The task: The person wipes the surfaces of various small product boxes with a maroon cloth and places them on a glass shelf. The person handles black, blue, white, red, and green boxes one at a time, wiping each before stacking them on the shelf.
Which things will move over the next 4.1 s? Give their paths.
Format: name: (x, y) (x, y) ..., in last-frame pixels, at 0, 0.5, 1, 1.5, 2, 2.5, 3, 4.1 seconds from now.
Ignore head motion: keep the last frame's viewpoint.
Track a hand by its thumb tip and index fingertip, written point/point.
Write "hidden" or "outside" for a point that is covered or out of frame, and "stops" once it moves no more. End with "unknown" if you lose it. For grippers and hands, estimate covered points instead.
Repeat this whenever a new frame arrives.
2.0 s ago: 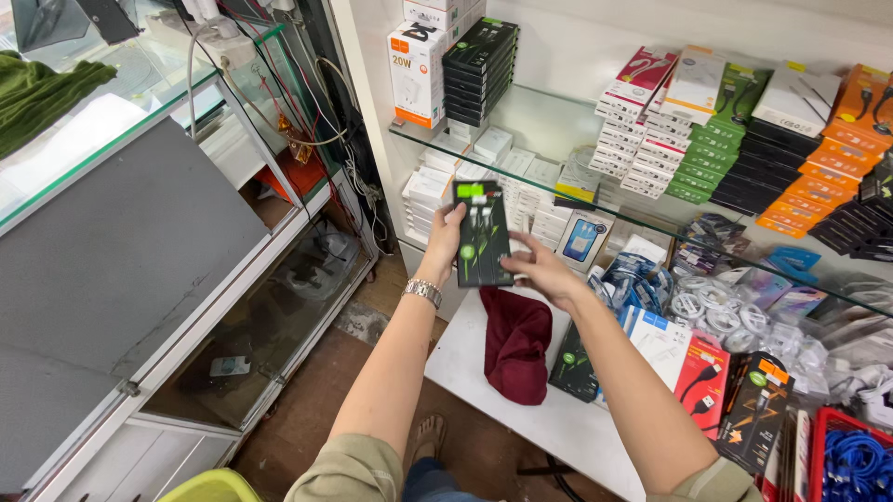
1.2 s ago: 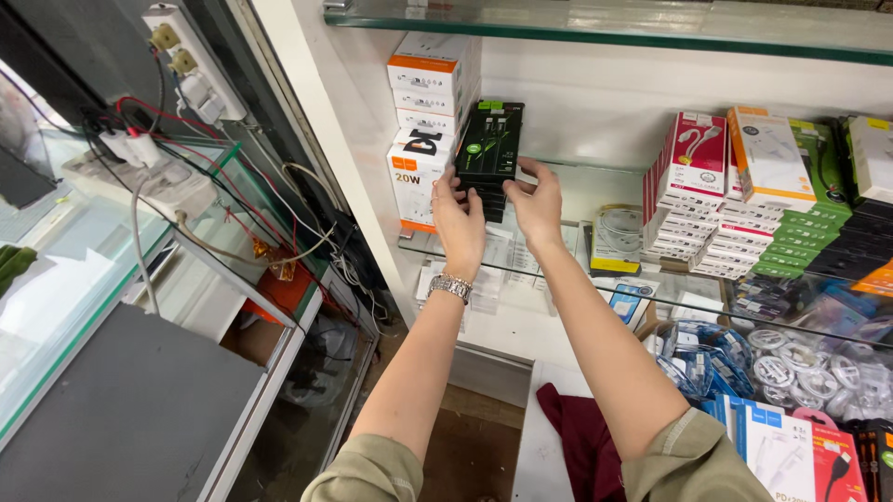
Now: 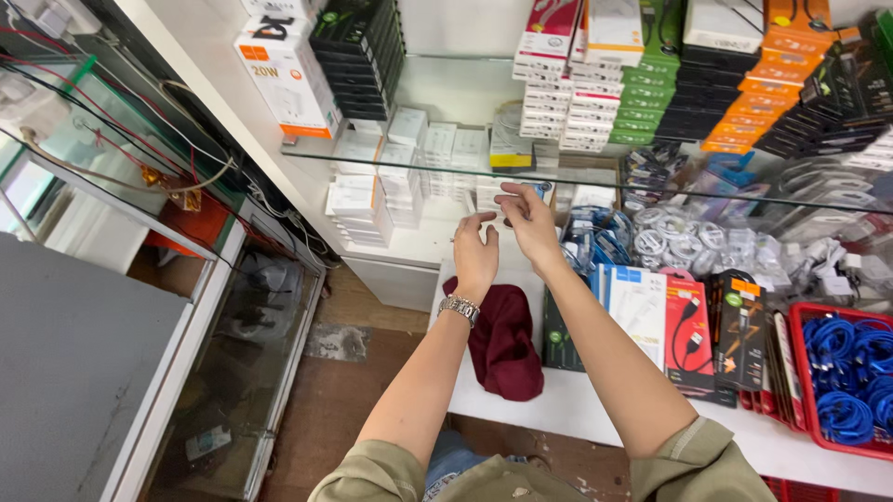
maroon cloth: (502, 342) (489, 329) (561, 319) (625, 320) (616, 318) (542, 294) (530, 276) (531, 291)
black and green cable box: (561, 339) (561, 339) (559, 325) (558, 314) (535, 325) (530, 336) (520, 335) (474, 294)
left hand: (491, 229)/(492, 218) (524, 365)/(507, 328) (564, 310)/(567, 287) (562, 327)/(533, 321) (539, 337)/(519, 328) (517, 321)/(521, 312) (521, 341)/(516, 319) (474, 319)/(451, 297)
right hand: (506, 204)/(503, 188) (566, 306)/(558, 294) (562, 329)/(573, 298) (653, 330)/(658, 312) (636, 331)/(649, 300) (542, 322)/(561, 296) (537, 298)/(547, 287) (536, 317)/(545, 292)

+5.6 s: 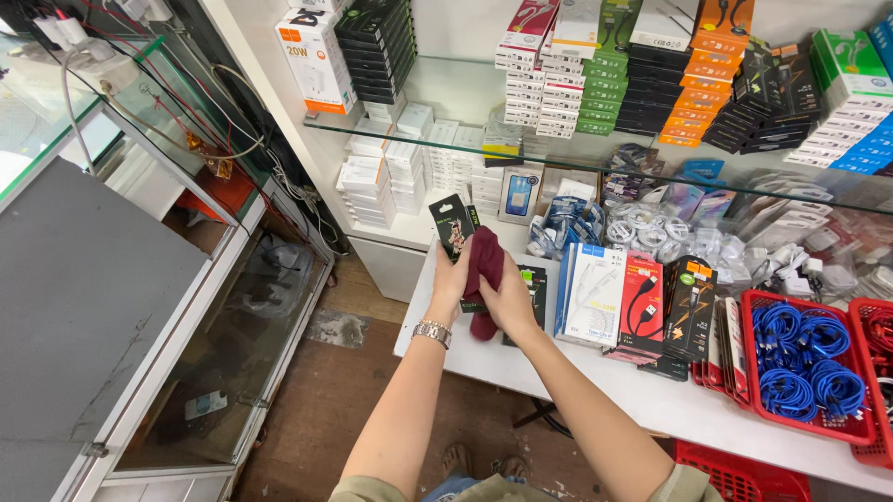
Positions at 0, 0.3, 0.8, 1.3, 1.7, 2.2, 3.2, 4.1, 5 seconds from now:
maroon cloth: (484, 276) (469, 286) (478, 313) (470, 316) (470, 316) (470, 316) (470, 316) (468, 324) (560, 316)
black and green cable box: (456, 244) (431, 231) (417, 258) (432, 223) (423, 111) (378, 6) (366, 7) stops
black and green cable box: (530, 298) (530, 298) (530, 298) (530, 298) (530, 298) (530, 298) (530, 298) (530, 298) (547, 293)
left hand: (466, 241)/(443, 237) (447, 225)/(425, 226) (402, 236)/(414, 237) (410, 209)/(406, 214) (382, 134)/(380, 126) (351, 36)/(340, 24) (374, 63)/(366, 28) (483, 286)/(465, 262) (532, 308)/(525, 316)
right hand: (481, 276)/(491, 249) (467, 293)/(484, 257) (471, 291)/(477, 283) (459, 242)/(452, 235) (419, 135)/(442, 118) (380, 33)/(403, 19) (397, 34)/(408, 34) (521, 251)/(517, 251) (566, 320)/(584, 287)

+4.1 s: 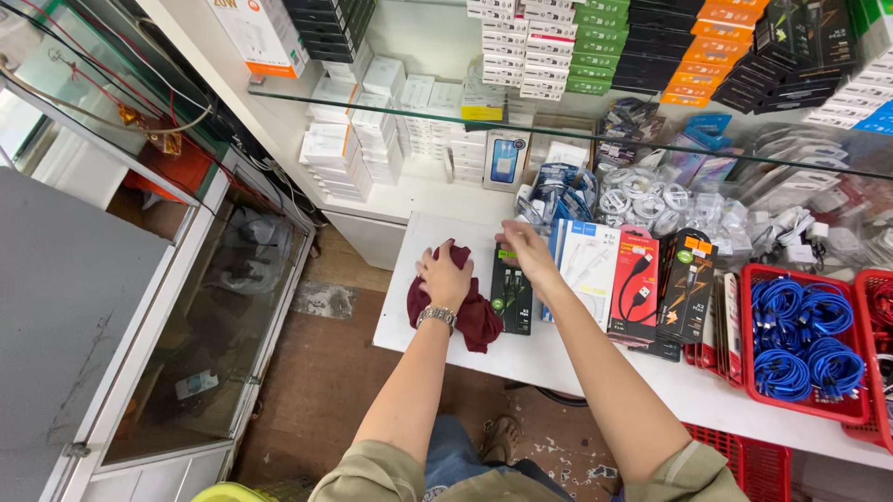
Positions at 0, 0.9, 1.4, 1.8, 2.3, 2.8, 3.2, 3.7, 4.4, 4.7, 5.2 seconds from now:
maroon cloth: (455, 301) (551, 294) (525, 267) (508, 245) (497, 243) (506, 248) (495, 266) (460, 253) (485, 286) (486, 264) (530, 255)
black and green cable box: (512, 291) (526, 290) (520, 291) (485, 307) (472, 300) (468, 245) (444, 242) (425, 237) (427, 255) (436, 257) (490, 320)
left hand: (468, 265)/(448, 240) (522, 285)/(515, 291) (510, 290)/(510, 270) (489, 285)/(487, 257) (479, 294)/(481, 273) (467, 253)/(464, 225) (450, 249)/(439, 231) (431, 244)/(448, 235) (386, 233)/(407, 219) (403, 258)/(425, 259) (486, 274)/(484, 266)
right hand: (508, 228)/(503, 226) (558, 307)/(577, 270) (520, 278)/(543, 249) (513, 236)/(523, 216) (506, 241)/(532, 221) (503, 258)/(506, 242) (489, 273)/(511, 246) (455, 294)/(468, 250) (480, 292)/(500, 252) (465, 292)/(498, 255) (526, 239)/(534, 223)

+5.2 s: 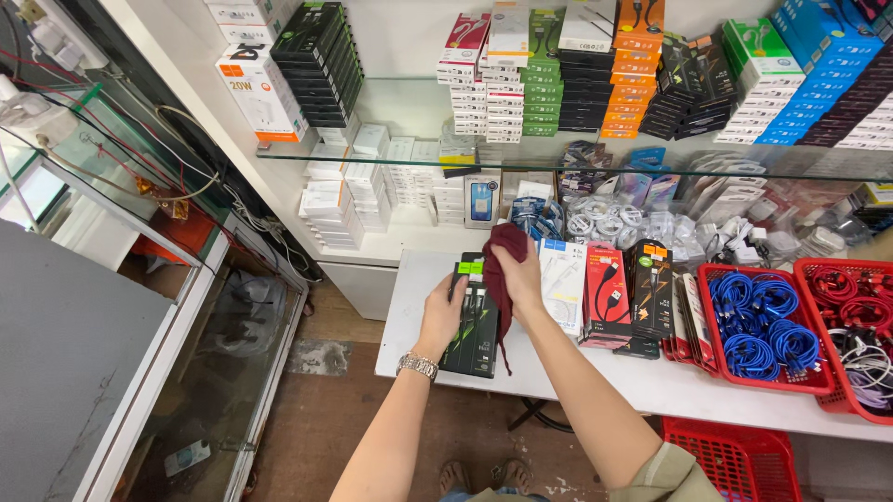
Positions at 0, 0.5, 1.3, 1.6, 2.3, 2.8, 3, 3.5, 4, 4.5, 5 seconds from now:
maroon cloth: (504, 268) (489, 319) (472, 308) (472, 308) (472, 308) (472, 308) (472, 308) (472, 308) (472, 308) (475, 316) (464, 242)
black and green cable box: (472, 318) (433, 297) (375, 143) (335, 53) (298, 20) stops
white and blue cable box: (561, 286) (561, 286) (561, 286) (561, 286) (561, 286) (561, 286) (561, 286) (561, 286) (553, 278) (425, 262) (436, 263)
left hand: (464, 278)/(463, 275) (410, 267)/(401, 265) (344, 170)/(340, 162) (304, 96)/(295, 82) (310, 85)/(286, 38) (335, 109)/(330, 81) (384, 144)/(386, 130) (507, 242)/(505, 231) (541, 272)/(528, 265) (427, 264)/(417, 255) (446, 267)/(449, 239)
right hand: (494, 245)/(500, 233) (471, 289)/(488, 267) (385, 178)/(399, 151) (337, 90)/(353, 68) (299, 55)/(317, 37) (347, 72)/(351, 69) (399, 113)/(393, 114) (553, 215)/(546, 215) (580, 256)/(582, 255) (459, 350)/(458, 309) (462, 239)/(473, 217)

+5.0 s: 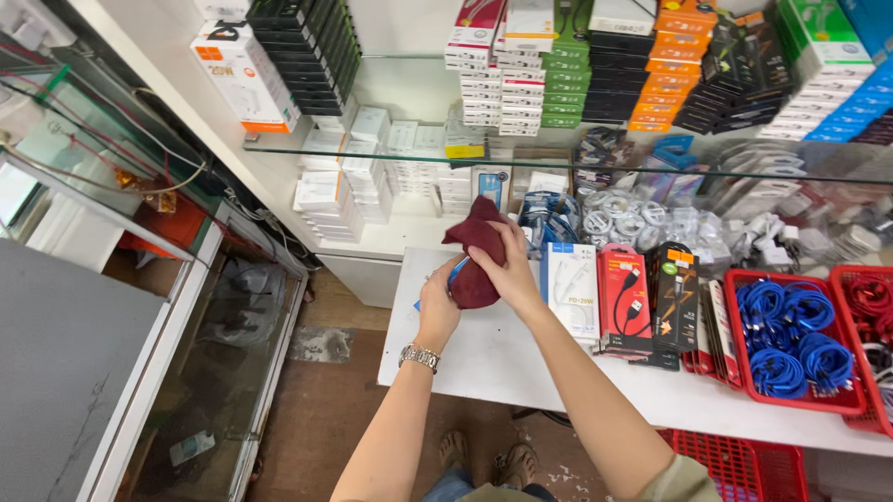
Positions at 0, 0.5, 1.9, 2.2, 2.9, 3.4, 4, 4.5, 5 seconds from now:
maroon cloth: (477, 254) (518, 251) (516, 263) (510, 308) (494, 288) (512, 256) (516, 261) (482, 300) (518, 278)
white and blue cable box: (446, 282) (482, 271) (480, 284) (429, 249) (458, 277) (490, 313) (488, 311) (437, 259) (476, 294)
left hand: (457, 282)/(461, 251) (485, 287)/(482, 262) (462, 247)/(480, 235) (404, 229)/(423, 214) (449, 244)/(431, 234) (492, 277)/(484, 257) (459, 259)/(461, 263) (452, 233)/(402, 241) (454, 246)/(470, 243)
right hand: (475, 251)/(487, 226) (521, 233)/(537, 225) (522, 242)/(527, 226) (510, 279)/(517, 263) (489, 276)/(508, 246) (500, 225)/(504, 214) (512, 237)/(522, 221) (474, 309)/(479, 270) (512, 240)/(523, 220)

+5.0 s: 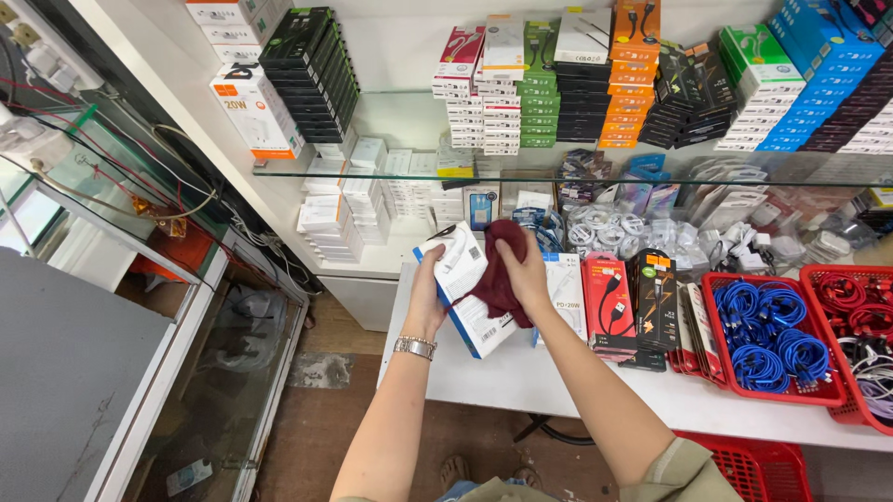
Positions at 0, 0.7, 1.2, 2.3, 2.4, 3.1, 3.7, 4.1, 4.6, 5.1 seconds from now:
maroon cloth: (502, 272) (484, 262) (484, 291) (439, 273) (439, 273) (439, 273) (486, 333) (500, 303) (594, 272) (546, 236)
white and blue cable box: (466, 290) (431, 241) (436, 258) (373, 105) stops
white and blue cable box: (562, 294) (562, 294) (562, 294) (562, 294) (562, 294) (562, 294) (562, 294) (562, 294) (546, 295) (525, 281)
left hand: (445, 247)/(460, 247) (439, 237)/(412, 257) (419, 233)/(438, 232) (367, 165)/(360, 134) (366, 164)/(359, 132) (383, 162)/(382, 141) (468, 260)/(469, 249) (463, 272)/(451, 261) (543, 292)/(523, 285) (504, 250)/(521, 245)
right hand: (497, 240)/(506, 223) (472, 297)/(472, 252) (486, 288)/(494, 261) (379, 147)/(390, 122) (377, 147)/(387, 120) (389, 143)/(391, 129) (463, 331)/(468, 284) (503, 316)/(503, 284) (591, 293)/(605, 264) (519, 276)/(528, 248)

